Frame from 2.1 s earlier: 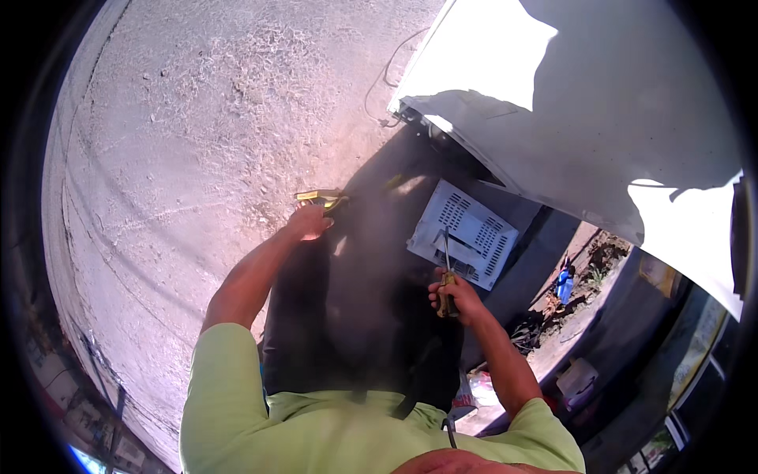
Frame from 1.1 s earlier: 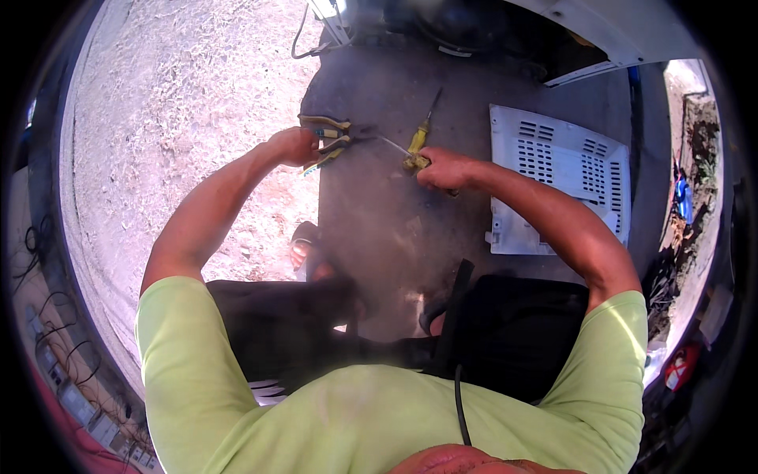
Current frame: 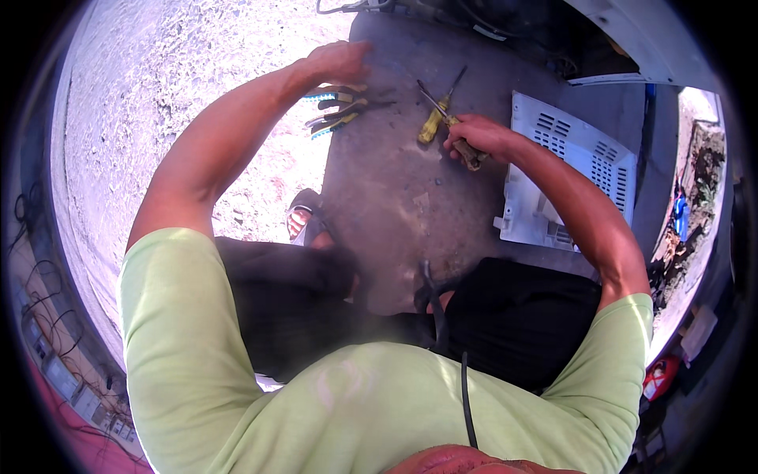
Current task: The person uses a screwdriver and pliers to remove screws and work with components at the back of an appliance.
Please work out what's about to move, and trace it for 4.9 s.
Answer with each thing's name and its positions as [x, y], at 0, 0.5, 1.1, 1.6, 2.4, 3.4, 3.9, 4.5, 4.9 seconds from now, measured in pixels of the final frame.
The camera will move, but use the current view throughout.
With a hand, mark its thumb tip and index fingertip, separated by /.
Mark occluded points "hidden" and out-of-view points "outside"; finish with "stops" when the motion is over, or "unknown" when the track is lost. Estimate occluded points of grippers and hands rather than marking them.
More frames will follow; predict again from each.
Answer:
screwdriver with worn amber handle: [459, 140] [452, 136] [451, 138] [451, 135] [442, 135] [460, 110] [471, 90] [463, 60] [456, 57]
black and yellow screwdriver: hidden hidden hidden hidden [452, 97] [382, 65] [389, 55] [391, 38] [392, 36]
left hand: [366, 69]/[368, 49] [363, 83]/[363, 72] [361, 83]/[362, 71] [358, 79]/[364, 64] [365, 82]/[362, 73] [387, 63]/[387, 63] [389, 57]/[388, 58] [391, 42]/[388, 44] [393, 41]/[388, 35]
right hand: [451, 137]/[447, 143] [446, 130]/[442, 139] [444, 133]/[439, 140] [447, 134]/[443, 138] [446, 112]/[444, 107] [471, 131]/[471, 110] [472, 102]/[473, 107] [464, 61]/[458, 71] [455, 58]/[449, 68]

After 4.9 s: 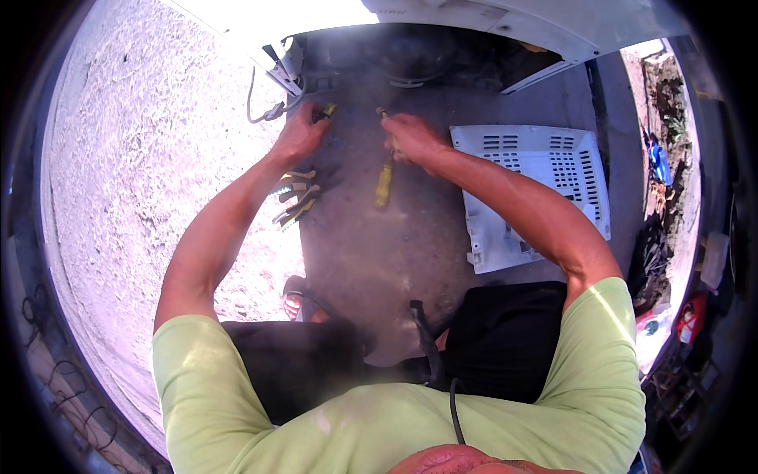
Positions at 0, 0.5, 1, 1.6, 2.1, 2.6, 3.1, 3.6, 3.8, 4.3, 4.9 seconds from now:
screwdriver with worn amber handle: [385, 118] [381, 153] [384, 225] [358, 234] stops
black and yellow screwdriver: [324, 114] [307, 130] [295, 138] stops
yellow and black combination pliers: [301, 181] [301, 181] [302, 176] [336, 144] [372, 137] [366, 136] [363, 128] [387, 125] stops
left hand: [326, 120]/[321, 113] [306, 139]/[303, 123] [309, 206]/[307, 173] [329, 134]/[336, 142] [358, 118]/[360, 132] [363, 118]/[370, 133] [377, 139]/[375, 141] [362, 136]/[358, 143] [358, 139]/[354, 146] [345, 148]/[343, 154] [332, 150]/[327, 157]
right hand: [384, 120]/[383, 129] [377, 158]/[383, 163] [391, 235]/[402, 223] [349, 159]/[355, 153] [368, 140]/[353, 139] [353, 156]/[346, 153] [355, 156]/[356, 153] [380, 142]/[383, 130] [383, 137]/[386, 129] [387, 133]/[402, 121] [379, 136]/[387, 134]

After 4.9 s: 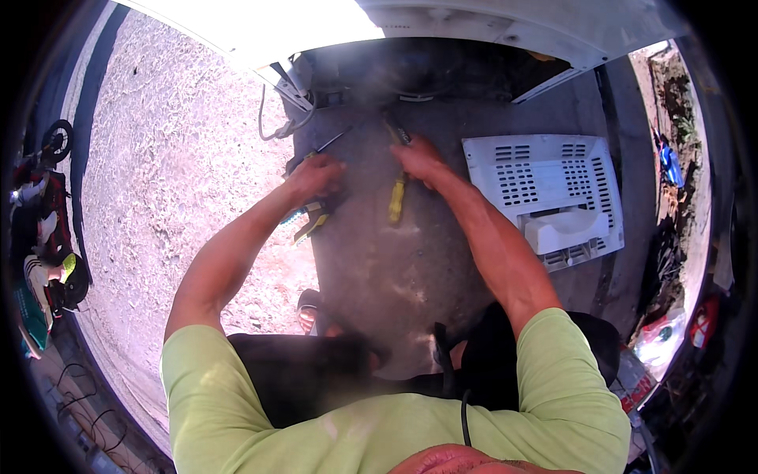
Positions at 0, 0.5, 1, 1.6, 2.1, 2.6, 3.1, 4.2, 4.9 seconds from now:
black and yellow screwdriver: [310, 155] [310, 155] [310, 155] [310, 155] [309, 164] [334, 149] [350, 140] [349, 110] [353, 112]
left hand: [344, 165]/[339, 172] [391, 120]/[386, 127] [403, 135]/[401, 136] [353, 169]/[347, 155] [308, 178]/[296, 164] [337, 154]/[333, 149] [349, 143]/[341, 141] [348, 119]/[341, 125] [353, 124]/[345, 124]

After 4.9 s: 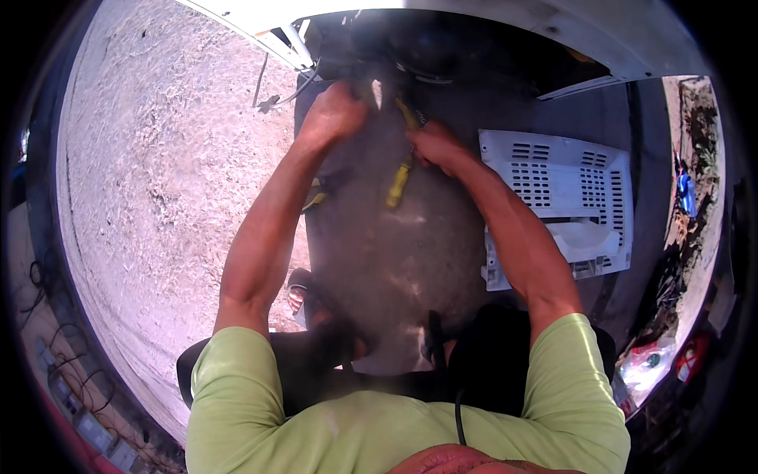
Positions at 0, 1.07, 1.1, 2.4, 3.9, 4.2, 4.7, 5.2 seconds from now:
black and yellow screwdriver: [359, 90] [351, 77] [349, 78] [347, 79] hidden hidden hidden hidden
yellow and black combination pliers: [410, 116] [410, 111] [409, 111] [408, 114] [423, 103] [416, 105] [416, 100] [410, 101]
left hand: [362, 101]/[354, 100] [351, 46]/[358, 53] [351, 46]/[357, 53] [354, 50]/[357, 54] [355, 49]/[361, 56] [357, 48]/[362, 55] [356, 62]/[356, 68] [356, 54]/[357, 61]
right hand: [408, 131]/[415, 144] [411, 132]/[416, 127] [410, 131]/[415, 128] [400, 126]/[409, 138] [421, 123]/[432, 123] [422, 123]/[429, 133] [426, 124]/[431, 123] [414, 124]/[422, 132]

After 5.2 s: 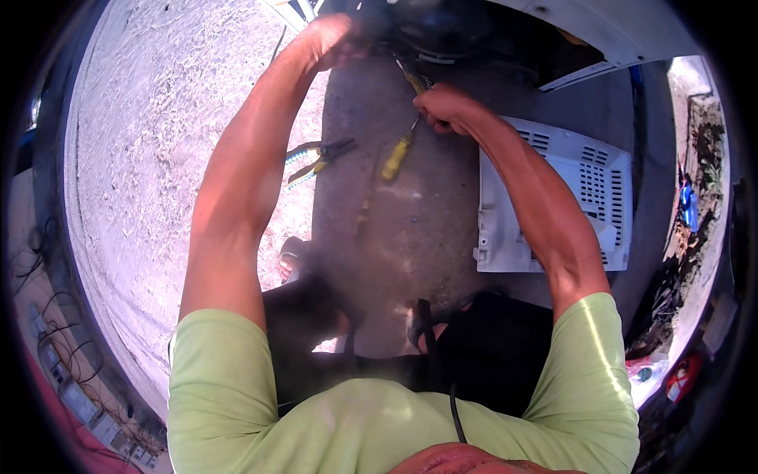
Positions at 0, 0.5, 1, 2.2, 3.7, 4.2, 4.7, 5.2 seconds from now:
yellow and black combination pliers: [416, 81] [421, 80] [415, 85] [416, 83] [419, 96] [417, 96] [419, 98] [415, 92]
left hand: [367, 32]/[368, 39] [363, 30]/[369, 34] [356, 27]/[362, 31] [358, 77]/[360, 72] unknown
right hand: [419, 103]/[425, 111] [424, 102]/[431, 109] [414, 101]/[418, 106] [420, 105]/[424, 114] [414, 112]/[420, 121] [410, 118]/[414, 125] [409, 112]/[420, 111] [399, 105]/[405, 113]

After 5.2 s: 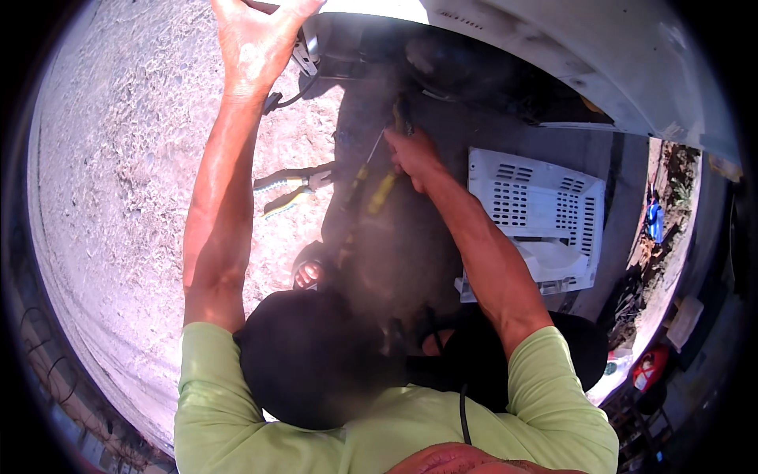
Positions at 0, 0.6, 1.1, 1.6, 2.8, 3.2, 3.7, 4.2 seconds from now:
yellow and black combination pliers: [402, 118] [400, 123] [385, 119] [379, 179] [390, 207] [455, 190] [484, 186] [486, 169]
yellow and teal long-nose pliers: [296, 188] [296, 188] [296, 188] [296, 188] [297, 182] [304, 182] [327, 182] [381, 209]
right hand: [385, 133]/[389, 139] [385, 140]/[390, 133] [363, 140]/[374, 136] [373, 199]/[373, 188] [390, 214]/[389, 223] [455, 204]/[456, 212] [482, 202]/[480, 210] [482, 180]/[475, 185]

